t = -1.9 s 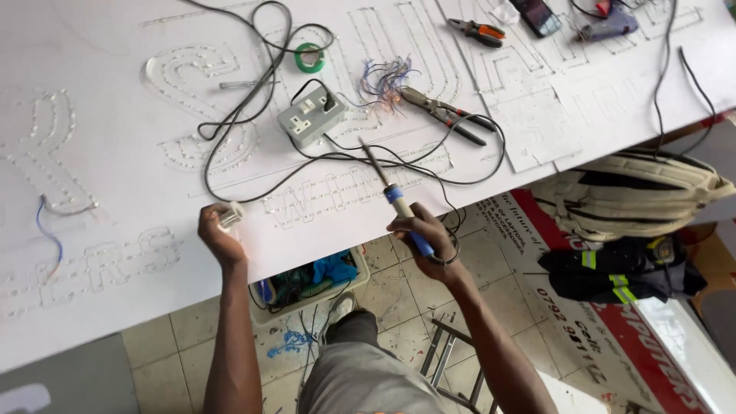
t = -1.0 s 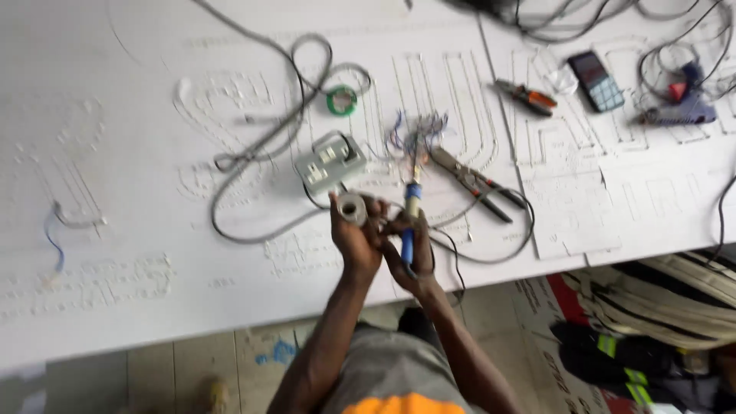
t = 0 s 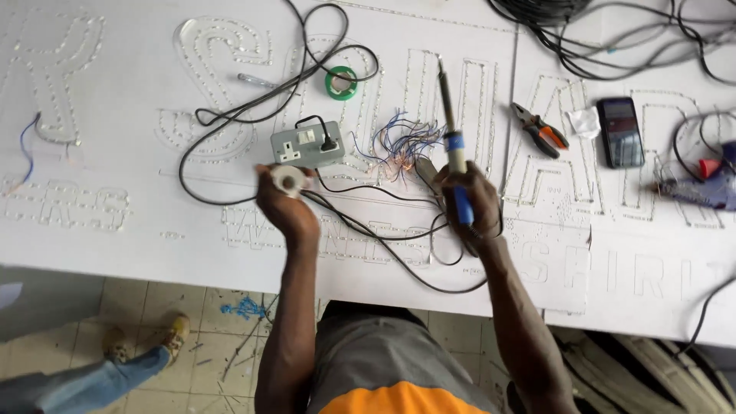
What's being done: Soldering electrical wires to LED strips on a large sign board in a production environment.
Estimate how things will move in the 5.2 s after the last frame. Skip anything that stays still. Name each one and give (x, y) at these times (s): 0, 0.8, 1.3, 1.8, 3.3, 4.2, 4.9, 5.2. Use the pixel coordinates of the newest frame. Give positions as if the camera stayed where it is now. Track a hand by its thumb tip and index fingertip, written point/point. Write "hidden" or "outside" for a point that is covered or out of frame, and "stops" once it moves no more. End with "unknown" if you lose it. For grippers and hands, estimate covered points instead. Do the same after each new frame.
blue-handled soldering iron: (454, 147) (271, 124) (288, 116) (469, 73) (366, 107) (354, 172) (359, 190) (295, 150)
orange solder spool: (287, 181) hidden hidden hidden hidden (208, 148) stops
grey power socket box: (307, 145) (315, 138) (312, 142) hidden (466, 115) stops
black power cable: (255, 106) (237, 106) (282, 88) (383, 80) (367, 99) stops
thin solder wire strand: hidden hidden hidden hidden (280, 139) (264, 182) (317, 194) (276, 150)
left hand: (258, 166)/(288, 171) (213, 157)/(184, 119) (251, 128)/(252, 132) (377, 104)/(369, 93) (215, 129)/(204, 124) (341, 204)/(349, 203) (297, 181)/(305, 174) (197, 112)/(198, 97)
right hand: (441, 182)/(442, 186) (269, 160)/(266, 150) (294, 171)/(286, 150) (444, 129)/(449, 99) (356, 138)/(354, 140) (350, 209)/(348, 209) (342, 218)/(348, 221) (277, 173)/(279, 178)

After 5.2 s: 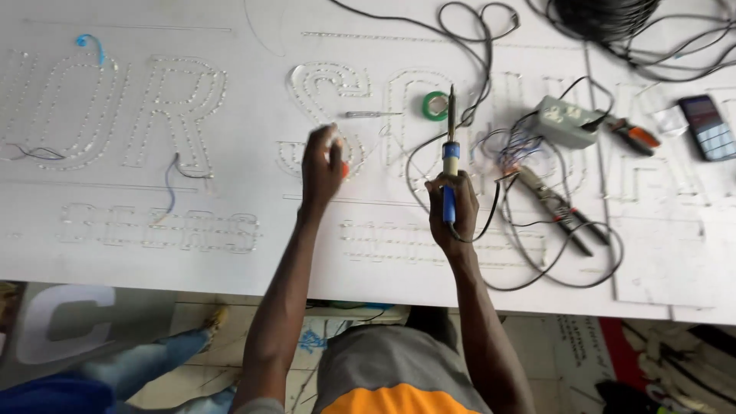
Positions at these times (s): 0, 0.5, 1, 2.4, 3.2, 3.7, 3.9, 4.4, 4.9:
blue-handled soldering iron: (451, 159) (381, 103) (383, 111) (399, 123) (395, 146) (421, 139) (404, 114) (391, 105) (472, 158)
orange solder spool: (343, 170) (343, 170) (343, 170) (343, 170) (340, 171) (338, 172) (343, 181) (354, 203) (358, 198)
clear tester screwdriver: (365, 114) (365, 114) (365, 114) (365, 114) (365, 114) (365, 114) (365, 114) (379, 117) (448, 144)
thin solder wire strand: (420, 164) (354, 111) (352, 113) (374, 124) (362, 172) (361, 146) (365, 140) (375, 159) (385, 179)
left hand: (336, 139)/(335, 126) (325, 89)/(294, 75) (330, 92)/(306, 71) (343, 104)/(336, 88) (335, 171)/(347, 166) (332, 154)/(339, 150) (339, 149)/(345, 150) (354, 187)/(360, 185) (357, 193)/(365, 194)
right hand: (430, 182)/(435, 186) (373, 130)/(368, 129) (371, 132)/(369, 133) (387, 144)/(383, 144) (380, 175)/(382, 174) (395, 166)/(401, 162) (391, 144)/(388, 134) (387, 140)/(380, 125) (436, 176)/(447, 172)

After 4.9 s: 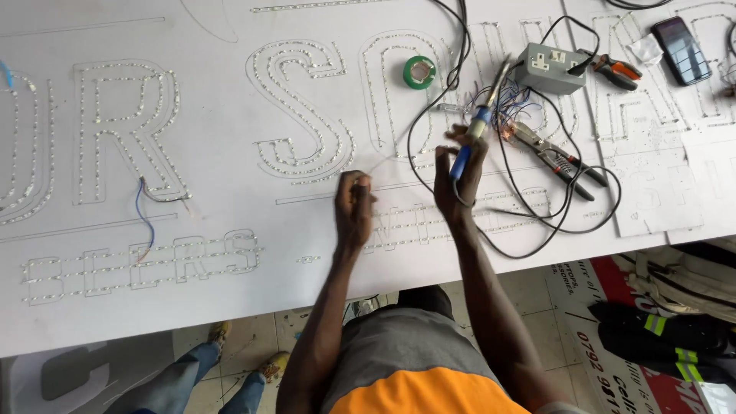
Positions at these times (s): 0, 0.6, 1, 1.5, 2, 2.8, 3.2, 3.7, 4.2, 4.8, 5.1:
blue-handled soldering iron: (480, 121) (448, 142) (429, 132) (388, 162) (414, 158) (445, 158) (497, 146) (465, 142) (444, 156) (387, 170) (389, 170)
orange solder spool: (363, 184) (374, 200) (374, 200) (375, 200) (391, 192) (412, 189) (445, 177) (425, 185) stops
thin solder wire strand: (389, 159) (385, 161) (352, 151) (330, 175) (336, 172) (346, 164) (337, 191) (345, 188) (299, 191) (348, 191) (360, 184)
left hand: (363, 179)/(370, 178) (422, 203)/(430, 200) (347, 196)/(355, 189) (289, 199)/(296, 195) (305, 197)/(308, 193) (299, 197)/(302, 193) (237, 186)/(240, 183) (280, 185)/(278, 182) (195, 202)/(190, 196) (330, 192)/(331, 189) (324, 181)/(325, 179)
right hand: (443, 145)/(456, 139) (431, 170)/(451, 171) (396, 182)/(417, 165) (362, 207)/(376, 189) (381, 195)/(397, 182) (407, 189)/(427, 177) (447, 172)/(481, 159) (420, 190)/(452, 169) (413, 197)/(428, 182) (368, 217)/(381, 205) (365, 210)/(380, 201)

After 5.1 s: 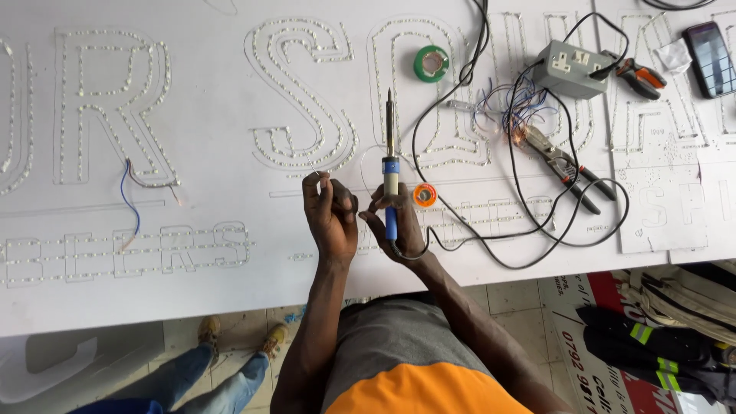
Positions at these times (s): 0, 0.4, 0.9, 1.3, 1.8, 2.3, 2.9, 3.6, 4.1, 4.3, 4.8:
blue-handled soldering iron: (391, 171) (400, 167) (391, 166) (423, 144) (415, 158) (415, 155) (459, 130) (430, 135) (445, 138) (437, 143) (439, 152)
thin solder wire strand: (359, 184) (346, 192) (332, 189) (380, 181) (397, 189) (394, 190) (366, 190) (343, 200) (343, 206) (339, 208) (370, 191)
left hand: (321, 178)/(323, 175) (282, 165)/(284, 162) (249, 162)/(250, 160) (362, 175)/(366, 171) (393, 193)/(393, 191) (388, 198)/(390, 195) (332, 187)/(332, 191) (297, 148)/(295, 157) (292, 162)/(292, 172) (287, 167)/(285, 173) (340, 181)/(342, 181)
right hand: (363, 212)/(379, 204) (374, 203)/(386, 199) (378, 197)/(378, 194) (400, 176)/(406, 173) (406, 190)/(417, 192) (403, 188)/(419, 188) (436, 162)/(451, 162) (442, 164)/(443, 127) (475, 159)/(460, 137) (471, 159)/(453, 141) (473, 163)/(457, 150)

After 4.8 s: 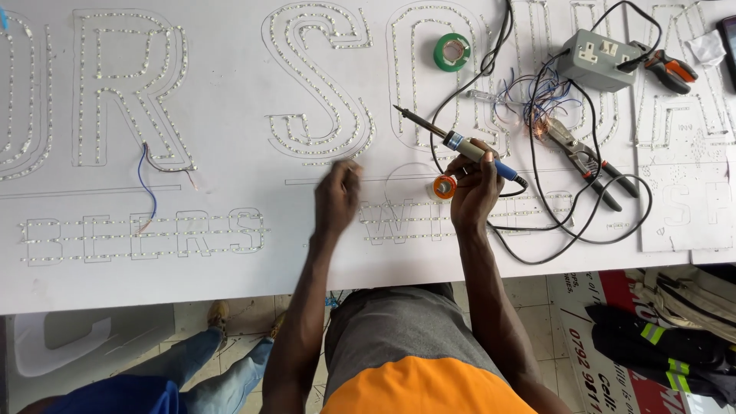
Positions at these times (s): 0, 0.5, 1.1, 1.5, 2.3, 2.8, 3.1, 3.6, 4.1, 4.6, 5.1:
blue-handled soldering iron: (458, 143) (467, 141) (471, 142) (463, 142) (442, 148) (438, 151) stops
thin solder wire strand: (385, 181) (373, 189) (379, 181) (366, 200) (360, 201) (360, 202) (364, 198) (364, 197) (366, 195) (366, 197) (360, 199)
left hand: (356, 170)/(358, 170) (347, 158)/(351, 141) (364, 152)/(364, 138) (325, 166)/(325, 169) (319, 169)/(320, 176) (322, 171)/(323, 176) (344, 186)/(346, 185) (346, 184)/(352, 169) (346, 181)/(352, 169) (346, 182)/(347, 184) (319, 165)/(321, 167)
right hand: (492, 154)/(476, 141) (501, 154)/(484, 140) (504, 156)/(488, 141) (492, 156)/(482, 142) (466, 160)/(458, 149) (462, 162)/(455, 150) (458, 161)/(450, 149) stops

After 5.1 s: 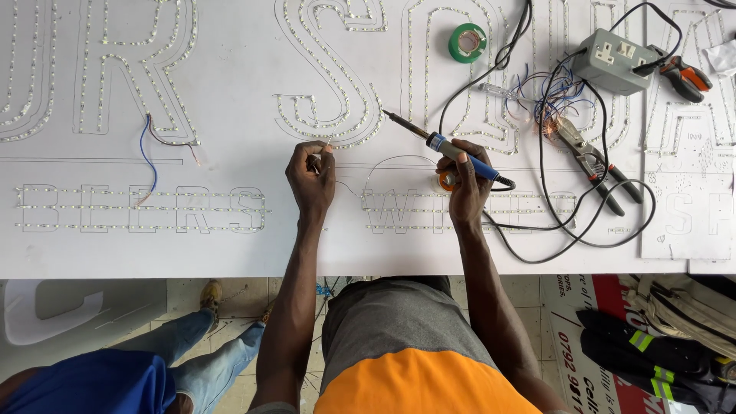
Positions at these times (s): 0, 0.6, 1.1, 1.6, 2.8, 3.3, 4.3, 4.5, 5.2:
blue-handled soldering iron: (439, 143) (421, 125) (421, 125) (419, 128) (432, 117) (423, 124) stops
thin solder wire strand: (363, 186) (377, 176) (382, 175) (384, 175) (382, 172) (386, 165) stops
left hand: (324, 149)/(326, 151) (342, 150)/(345, 152) (351, 156)/(353, 159) (350, 156)/(352, 160) (349, 148)/(352, 152) (353, 134)/(356, 137) stops
right hand: (464, 153)/(456, 143) (438, 135)/(435, 125) (442, 134)/(437, 126) (439, 135)/(434, 128) (455, 124)/(450, 115) (442, 126)/(437, 121) stops

